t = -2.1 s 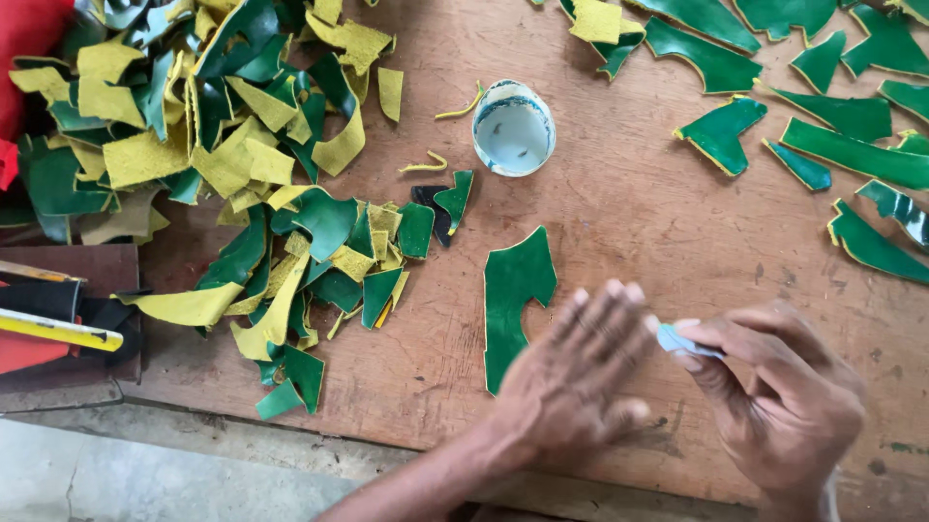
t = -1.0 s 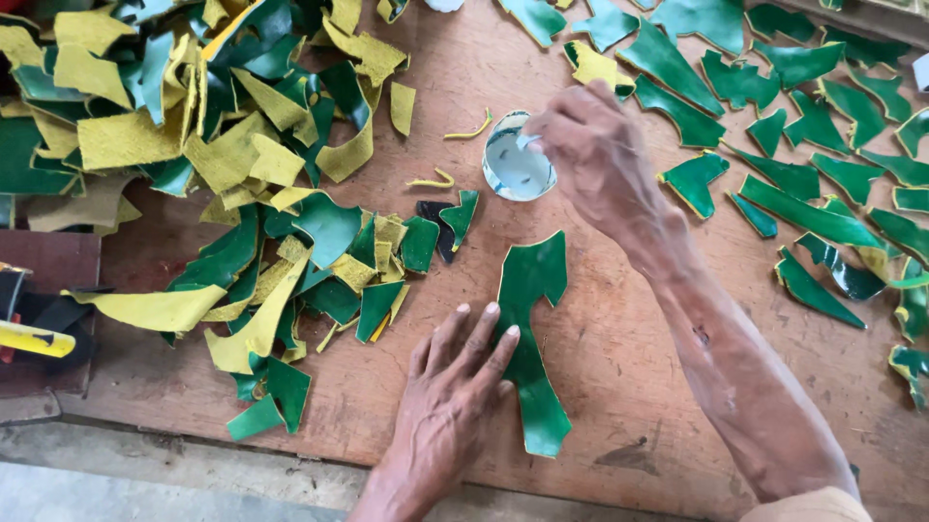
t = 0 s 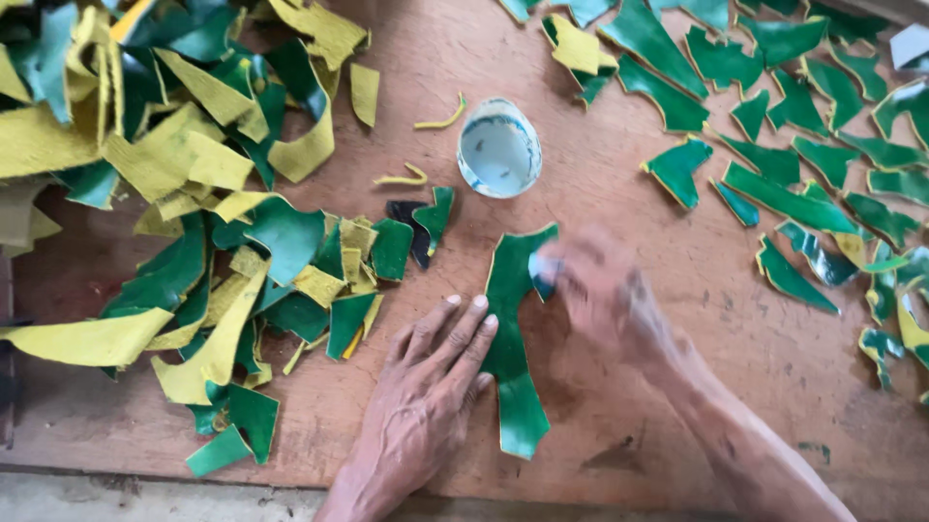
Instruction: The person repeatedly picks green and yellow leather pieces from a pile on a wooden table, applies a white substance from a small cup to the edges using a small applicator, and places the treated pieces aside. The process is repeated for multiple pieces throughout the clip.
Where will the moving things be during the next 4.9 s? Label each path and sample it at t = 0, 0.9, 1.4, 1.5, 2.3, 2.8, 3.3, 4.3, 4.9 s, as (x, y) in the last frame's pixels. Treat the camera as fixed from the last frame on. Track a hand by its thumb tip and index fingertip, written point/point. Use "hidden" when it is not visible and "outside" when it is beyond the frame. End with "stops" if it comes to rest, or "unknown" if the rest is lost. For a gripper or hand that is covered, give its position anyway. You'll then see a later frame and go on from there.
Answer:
long curved green leather piece: (508, 341) (513, 338) (509, 353) (510, 346) (498, 324) (508, 322) (507, 319) (563, 307) (595, 287)
small pale blue applicator: (543, 267) (522, 281) (496, 310) (533, 265) (492, 339) (490, 364) (468, 383) (517, 356) (645, 279)
left hand: (487, 381)/(490, 320) (487, 379)/(485, 344) (487, 384)/(488, 347) (486, 383)/(487, 348) (460, 375)/(447, 366) (463, 371)/(454, 366) (479, 461)/(479, 434) (507, 412)/(509, 387) (505, 412)/(505, 396)
right hand: (561, 277)/(554, 261) (521, 279)/(513, 270) (505, 301)/(502, 288) (529, 278)/(531, 265) (499, 335)/(487, 323) (502, 352)/(493, 335) (505, 378)/(475, 367) (532, 346)/(529, 330) (638, 285)/(647, 278)

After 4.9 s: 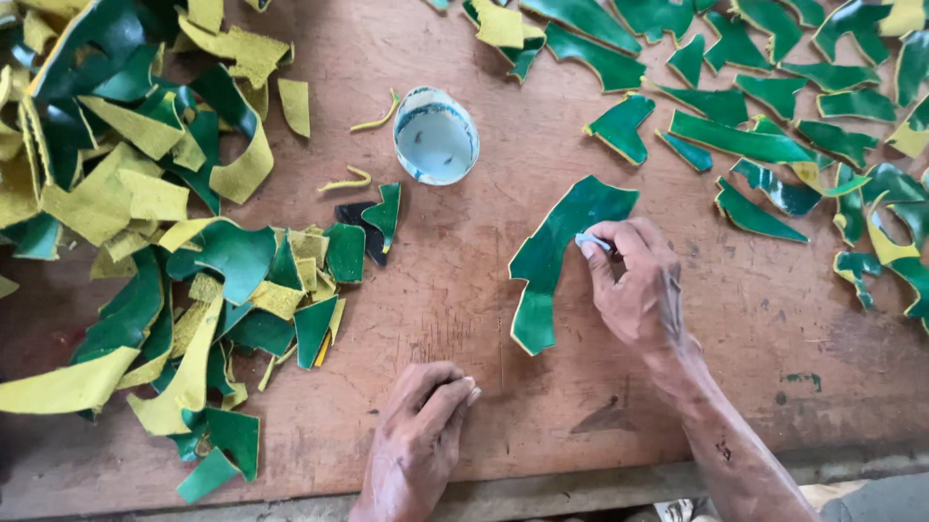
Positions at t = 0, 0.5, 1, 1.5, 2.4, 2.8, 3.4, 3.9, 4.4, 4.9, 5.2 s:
long curved green leather piece: (546, 258) (530, 249) (520, 272) (491, 273) (487, 265) (489, 269) (492, 266) (491, 271) (487, 267) (484, 269) (476, 289)
small pale blue applicator: (591, 241) (558, 217) (491, 161) (431, 125) (469, 314) (459, 371) (475, 365) (478, 374) (497, 277) (470, 313) (461, 280)
left hand: (475, 395)/(470, 380) (514, 364)/(509, 326) (494, 385)/(491, 350) (460, 388)/(454, 362) (419, 382)/(395, 341) (403, 376)/(384, 340) (404, 375)/(392, 341) (426, 374)/(420, 340) (475, 388)/(445, 339) (477, 379)/(448, 338) (480, 378)/(436, 336)
right hand: (586, 248)/(592, 239) (556, 235)/(551, 225) (511, 166)/(500, 151) (448, 133)/(438, 119) (488, 343)/(470, 330) (487, 351)/(457, 344) (494, 347)/(469, 350) (516, 340)/(487, 337) (498, 309)/(493, 296) (480, 294)/(473, 284) (470, 272)/(464, 263)

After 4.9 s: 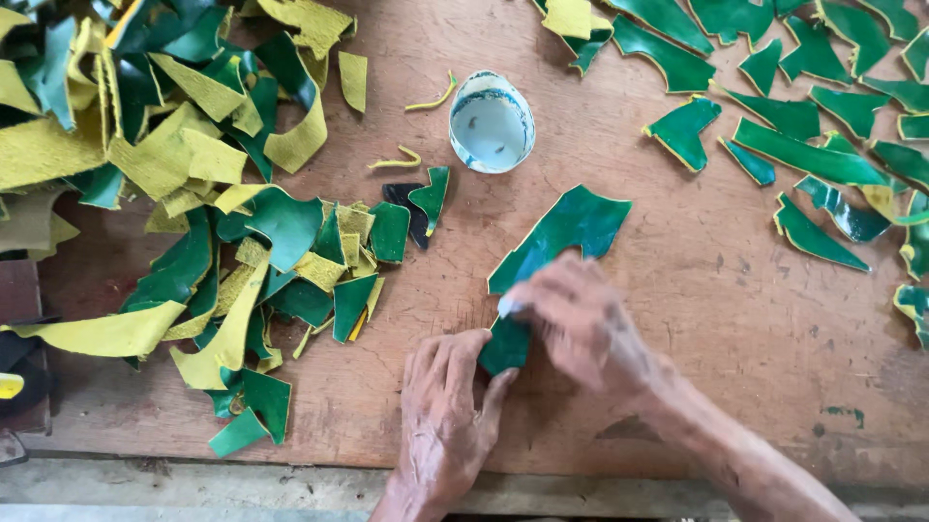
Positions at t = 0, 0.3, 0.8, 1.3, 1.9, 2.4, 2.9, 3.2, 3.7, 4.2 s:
long curved green leather piece: (528, 262) (518, 282) (530, 272) (536, 268) (536, 270) (532, 268) (530, 267) (532, 270) stops
small pale blue applicator: (509, 306) (503, 271) (590, 195) (616, 239) (628, 232) (608, 193) (675, 184) (648, 201) (634, 210) (610, 214)
left hand: (509, 374)/(485, 329) (512, 373)/(473, 325) (508, 375)/(463, 326) (511, 373)/(465, 326) (511, 375)/(464, 326) (508, 375)/(460, 327) (506, 377)/(460, 326) (508, 377)/(460, 326) (508, 376)/(469, 328) (511, 378)/(474, 331)
right hand: (522, 288)/(515, 277) (513, 264)/(509, 254) (587, 201)/(592, 191) (614, 233)/(619, 221) (627, 220)/(630, 209) (603, 203)/(607, 192) (666, 194)/(664, 182) (644, 202)/(647, 188) (628, 212)/(633, 205) (602, 224)/(606, 213)

